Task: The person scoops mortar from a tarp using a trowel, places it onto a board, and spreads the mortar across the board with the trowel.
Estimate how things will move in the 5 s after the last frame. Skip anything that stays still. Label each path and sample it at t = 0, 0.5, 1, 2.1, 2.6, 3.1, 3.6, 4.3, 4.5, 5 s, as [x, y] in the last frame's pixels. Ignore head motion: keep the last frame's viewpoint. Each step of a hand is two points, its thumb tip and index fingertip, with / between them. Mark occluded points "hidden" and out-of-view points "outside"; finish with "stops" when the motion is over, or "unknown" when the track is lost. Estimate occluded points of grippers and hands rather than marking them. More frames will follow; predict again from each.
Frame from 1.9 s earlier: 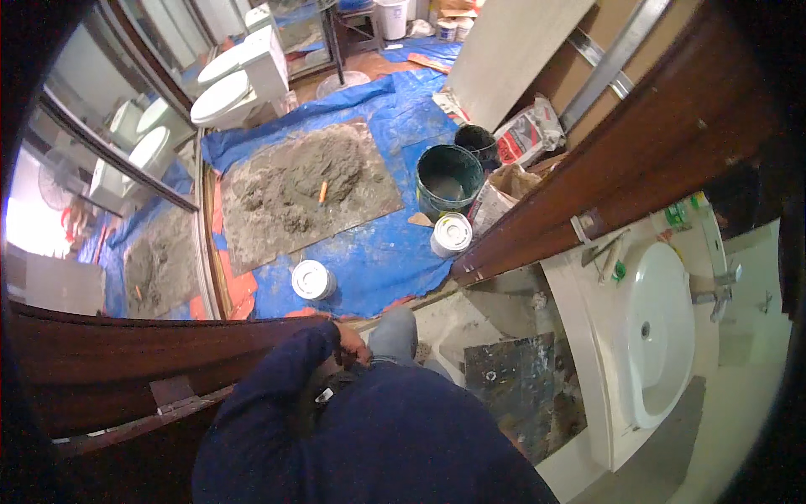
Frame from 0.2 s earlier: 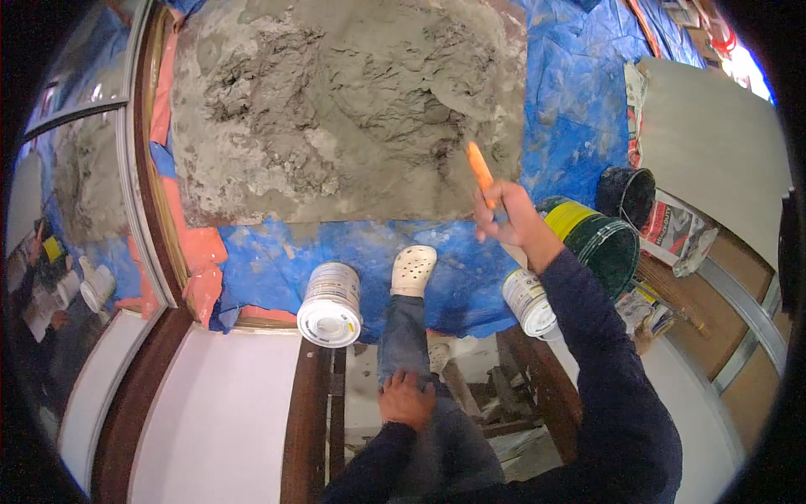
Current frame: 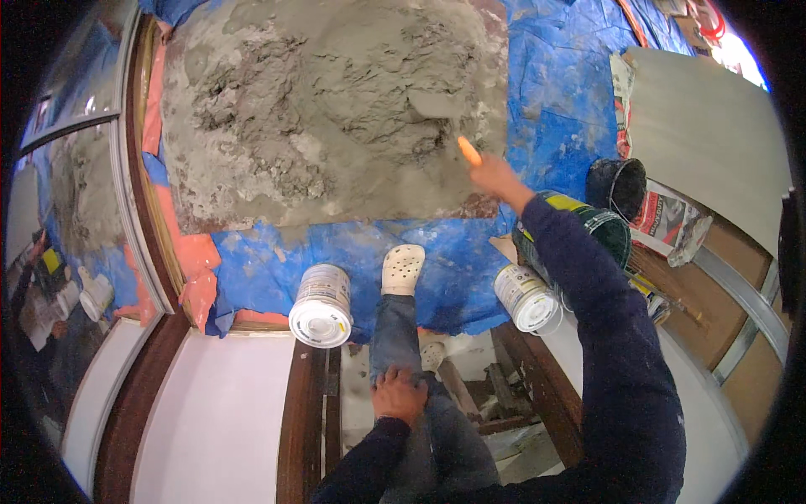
orange-handled trowel: [455, 130] [399, 151] [402, 211] [402, 156] [610, 406] outside outside [442, 496] outside outside
left hand: [419, 385]/[404, 372] [405, 392]/[390, 381] [403, 390]/[390, 380] [413, 380]/[399, 371] [423, 370]/[402, 351] [363, 390]/[358, 363] [406, 432]/[409, 420] [473, 433]/[471, 419] [477, 435]/[476, 419] [410, 430]/[409, 409]
right hand: [469, 170]/[472, 171] [395, 191]/[400, 186] [405, 244]/[410, 236] [401, 185]/[408, 186] [483, 326]/[484, 308] [484, 495]/[488, 486] outside [431, 490]/[429, 491] stops

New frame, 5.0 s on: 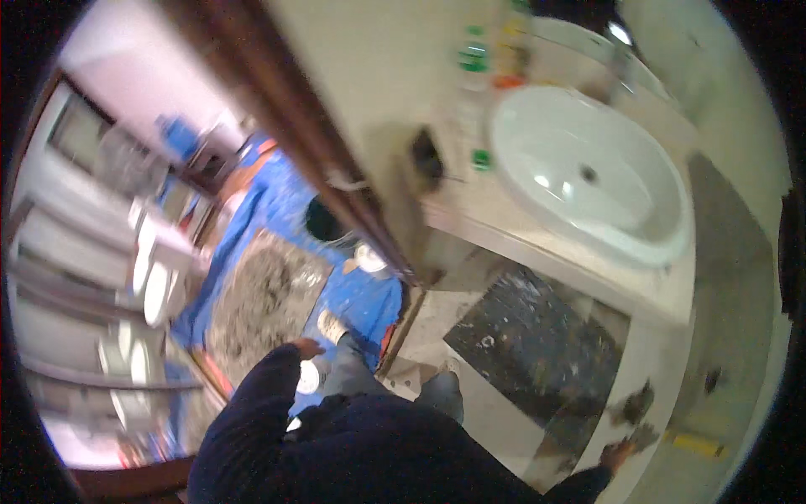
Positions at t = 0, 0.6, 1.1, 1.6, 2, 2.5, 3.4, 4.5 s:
orange-handled trowel: [632, 444] [477, 375] [300, 289] [288, 293] [300, 310] [318, 311] [254, 297] [461, 361]
left hand: [317, 361]/[317, 356] [347, 374]/[341, 373] [331, 352]/[326, 351] [312, 355]/[312, 358] [310, 348]/[310, 352] [311, 354]/[312, 359] [313, 348]/[313, 353] [310, 353]/[313, 348]
right hand: [617, 432]/[625, 429] [484, 391]/[489, 395] [308, 297]/[313, 295] [295, 293]/[295, 289] [308, 316]/[308, 311] [321, 319]/[325, 317] [260, 304]/[263, 300] [463, 402]/[472, 402]

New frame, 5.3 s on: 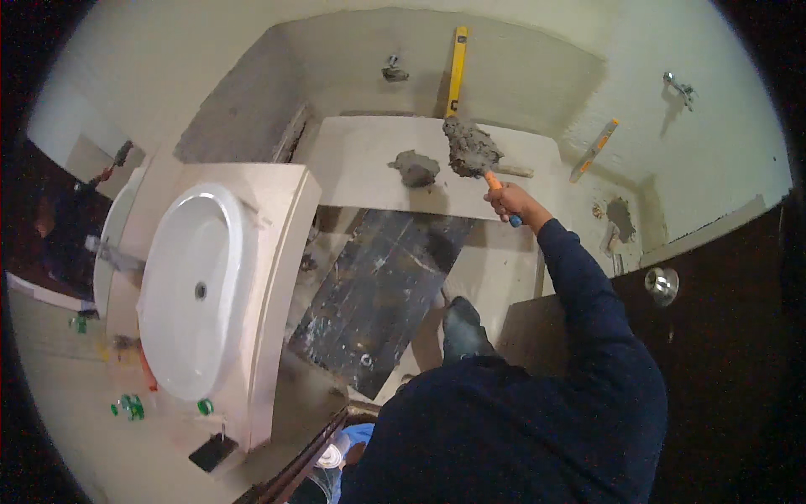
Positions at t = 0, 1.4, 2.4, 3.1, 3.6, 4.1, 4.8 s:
orange-handled trowel: [485, 170] [510, 144] [494, 184] [502, 174] [432, 212] [328, 380] outside
left hand: [370, 451]/[365, 447] [418, 429]/[411, 426] [378, 378]/[373, 387] [407, 370]/[399, 374] [424, 418]/[423, 422] [447, 456]/[445, 453] outside
right hand: [485, 198]/[492, 198] [519, 163]/[525, 165] [516, 189]/[513, 184] [509, 183]/[512, 182] [437, 225]/[443, 218] [350, 364]/[341, 358] outside

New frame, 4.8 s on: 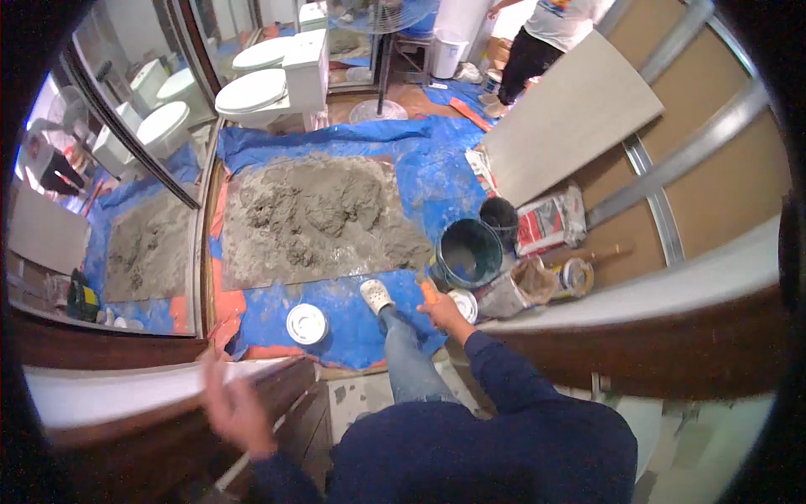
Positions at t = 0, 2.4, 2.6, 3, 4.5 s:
orange-handled trowel: [419, 271] [339, 183] [345, 202] [338, 356] outside
left hand: [240, 381]/[220, 363] [119, 463]/[90, 463] [256, 443]/[234, 433] [419, 472]/[409, 471] [396, 452]/[395, 442]
right hand: [419, 308]/[428, 307] [351, 194]/[358, 190] [368, 205]/[374, 202] [364, 335]/[364, 326] outside

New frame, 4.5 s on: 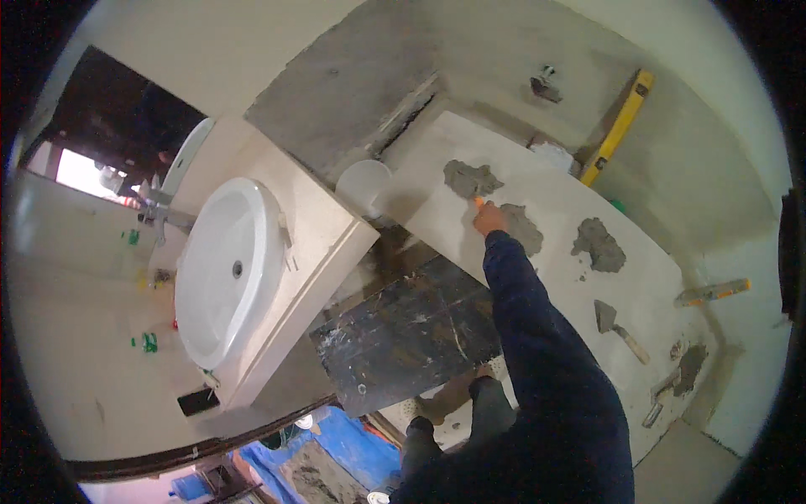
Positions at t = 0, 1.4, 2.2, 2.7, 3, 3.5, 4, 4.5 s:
orange-handled trowel: [476, 194] [332, 430] [283, 480] [298, 464] [324, 460] [349, 497] [341, 474] [325, 492]
left hand: [365, 485]/[364, 483] [384, 498]/[386, 494] outside unknown
right hand: [479, 215]/[486, 207] [361, 442]/[362, 437] [291, 483]/[294, 478] [304, 463]/[306, 460] [338, 462]/[335, 459] [355, 495]/[352, 492] [327, 467]/[326, 467] [316, 485]/[317, 484]

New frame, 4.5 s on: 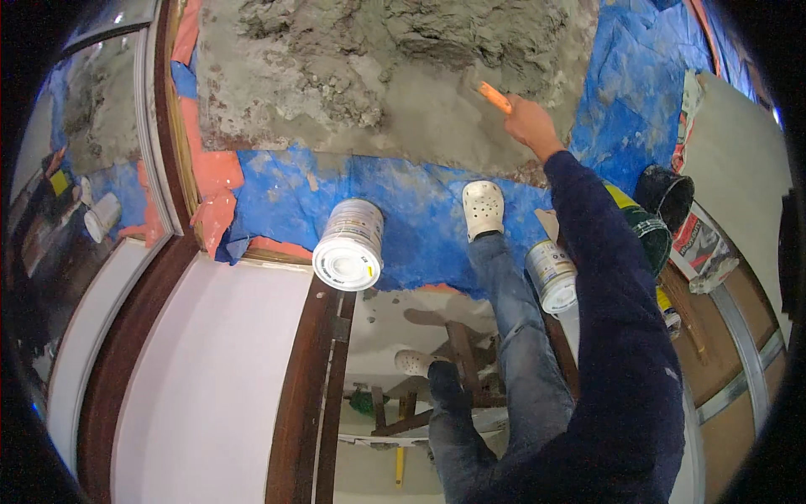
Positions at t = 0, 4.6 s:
orange-handled trowel: [476, 83] [559, 64]
right hand: [509, 116]/[508, 104] [570, 115]/[583, 110]

